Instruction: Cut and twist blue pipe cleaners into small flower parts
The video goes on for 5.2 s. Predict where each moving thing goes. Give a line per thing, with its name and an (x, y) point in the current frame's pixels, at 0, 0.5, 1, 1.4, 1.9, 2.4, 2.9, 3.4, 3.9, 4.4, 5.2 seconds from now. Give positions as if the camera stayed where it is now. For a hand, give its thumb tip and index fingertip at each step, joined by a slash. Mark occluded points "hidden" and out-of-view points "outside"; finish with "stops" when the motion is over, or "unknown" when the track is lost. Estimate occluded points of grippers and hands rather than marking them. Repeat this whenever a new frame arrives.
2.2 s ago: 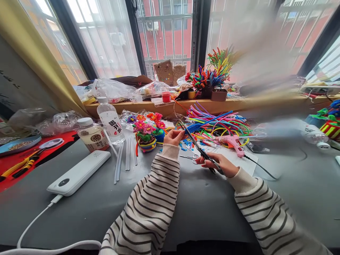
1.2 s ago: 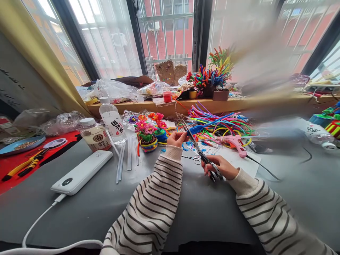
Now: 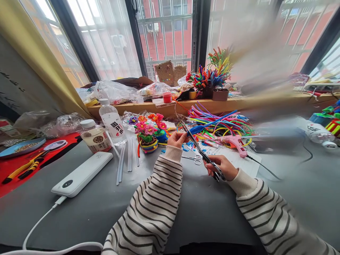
right hand: (205, 166)/(208, 169) (204, 166)/(206, 167) (204, 167)/(205, 167) (204, 167)/(203, 165) (203, 168)/(202, 165) (203, 167)/(206, 166) (206, 164)/(207, 166) (206, 164)/(206, 166) (207, 165)/(206, 166) (213, 165)/(206, 165) (211, 166)/(205, 166)

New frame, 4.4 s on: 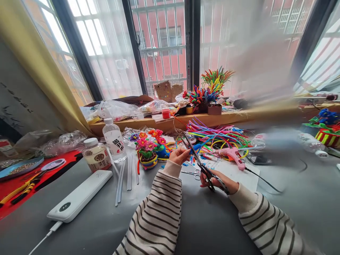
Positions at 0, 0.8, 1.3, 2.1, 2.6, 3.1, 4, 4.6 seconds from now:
large black-handled scissors: (201, 166) (201, 168) (201, 168) (213, 175) (214, 171) (211, 170) (205, 167) (205, 167)
blue pipe cleaner flower part: (198, 147) (193, 143) (186, 144) (176, 143) (187, 147) (198, 155) (207, 154) (207, 153)
left hand: (191, 152)/(186, 155) (191, 153)/(186, 156) (191, 152)/(187, 156) (174, 145)/(172, 146) (185, 151)/(182, 152) (192, 159)/(188, 160) (193, 156)/(190, 157) (195, 157)/(194, 153)
right hand: (213, 181)/(206, 181) (211, 182)/(205, 182) (207, 178)/(207, 181) (218, 190)/(211, 182) (222, 184)/(222, 178) (201, 153)/(197, 156) (201, 152)/(200, 153) (201, 152)/(200, 153)

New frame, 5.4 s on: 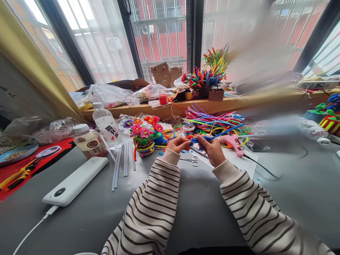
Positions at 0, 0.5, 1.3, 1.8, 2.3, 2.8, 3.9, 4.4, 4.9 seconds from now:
blue pipe cleaner flower part: (204, 140) (206, 140) (199, 143) (199, 143) (199, 144) (202, 141) stops
left hand: (191, 143)/(189, 142) (185, 138)/(187, 137) (191, 145)/(189, 148) (190, 145)/(191, 146) (189, 147)/(188, 147) (190, 147)/(187, 144) (192, 147)/(190, 147) (190, 148)/(189, 146) (188, 146)/(189, 144)
right hand: (199, 137)/(198, 138) (200, 137)/(200, 138) (195, 141)/(195, 144) stops

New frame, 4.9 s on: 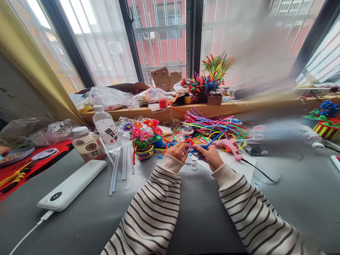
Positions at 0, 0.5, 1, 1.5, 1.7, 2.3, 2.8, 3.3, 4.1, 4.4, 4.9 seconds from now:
large black-handled scissors: hidden (202, 158) (202, 158) (202, 158) (202, 158) (202, 158) (202, 158) (202, 158) (212, 164) stops
blue pipe cleaner flower part: (202, 147) (203, 146) (204, 146) (204, 146) (204, 146) (204, 146) (203, 146) (203, 146) (190, 137) (188, 137) (185, 135)
left hand: (187, 150)/(188, 148) (188, 148)/(189, 147) (192, 148)/(190, 147) (191, 149)/(189, 148) (191, 148)/(188, 147) (192, 148)/(189, 146) (191, 146)/(188, 147) (191, 146)/(188, 147) (182, 141)/(179, 142) (180, 141)/(178, 141) (179, 140)/(176, 140)
right hand: (195, 145)/(194, 149) (197, 144)/(197, 149) (197, 144)/(197, 149) (197, 144)/(197, 149) (197, 144)/(197, 148) (197, 144)/(197, 149) (196, 144)/(196, 149) (196, 143)/(196, 148) (218, 171)/(221, 169) (222, 175)/(218, 168) (224, 175)/(225, 172)

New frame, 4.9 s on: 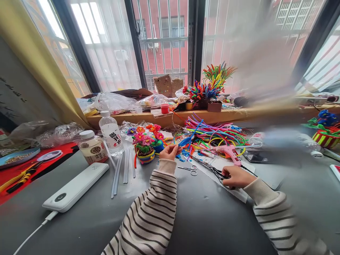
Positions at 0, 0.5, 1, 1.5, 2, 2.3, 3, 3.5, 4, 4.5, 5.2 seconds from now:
large black-handled scissors: (214, 170) (229, 171) (214, 167) (214, 167) (211, 167) (210, 166) (210, 166) (205, 166) stops
blue pipe cleaner flower part: (186, 141) (184, 137) (184, 131) (187, 131) (193, 135) (197, 138) (198, 141) (197, 138) (196, 140) stops
left hand: (180, 145)/(177, 146) (178, 143)/(176, 143) (176, 138)/(175, 138) (179, 138)/(178, 139) (185, 141)/(182, 142) (188, 144)/(185, 144) (190, 145)/(187, 147) (188, 144)/(185, 144) (188, 145)/(185, 146) (189, 146)/(186, 148) (190, 148)/(187, 149)
right hand: (224, 181)/(224, 178) (243, 186)/(232, 180) (230, 186)/(218, 178) (223, 184)/(215, 177) (216, 182)/(211, 175) (217, 181)/(211, 174) (216, 182)/(212, 174) (211, 180)/(206, 177) (209, 180)/(212, 180) (210, 177)/(209, 178) (211, 178)/(209, 178)

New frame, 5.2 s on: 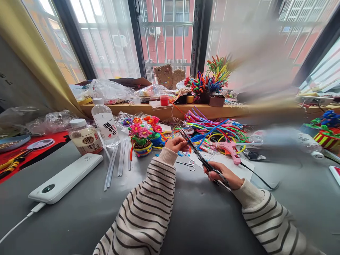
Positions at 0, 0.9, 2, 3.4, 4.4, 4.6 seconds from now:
large black-handled scissors: (203, 161) (204, 161) (207, 157) (232, 168) stops
blue pipe cleaner flower part: (197, 137) (197, 138) (197, 153) hidden (180, 147) (174, 145)
left hand: (190, 142)/(187, 144) (191, 143)/(188, 145) (186, 143)/(184, 145) (185, 146)/(185, 147) (179, 142)/(180, 141) (173, 136)/(173, 133)
right hand: (210, 175)/(207, 174) (210, 175)/(209, 174) (210, 170)/(210, 170) (237, 180)/(236, 178) (191, 152)/(190, 154) (193, 150)/(192, 155)

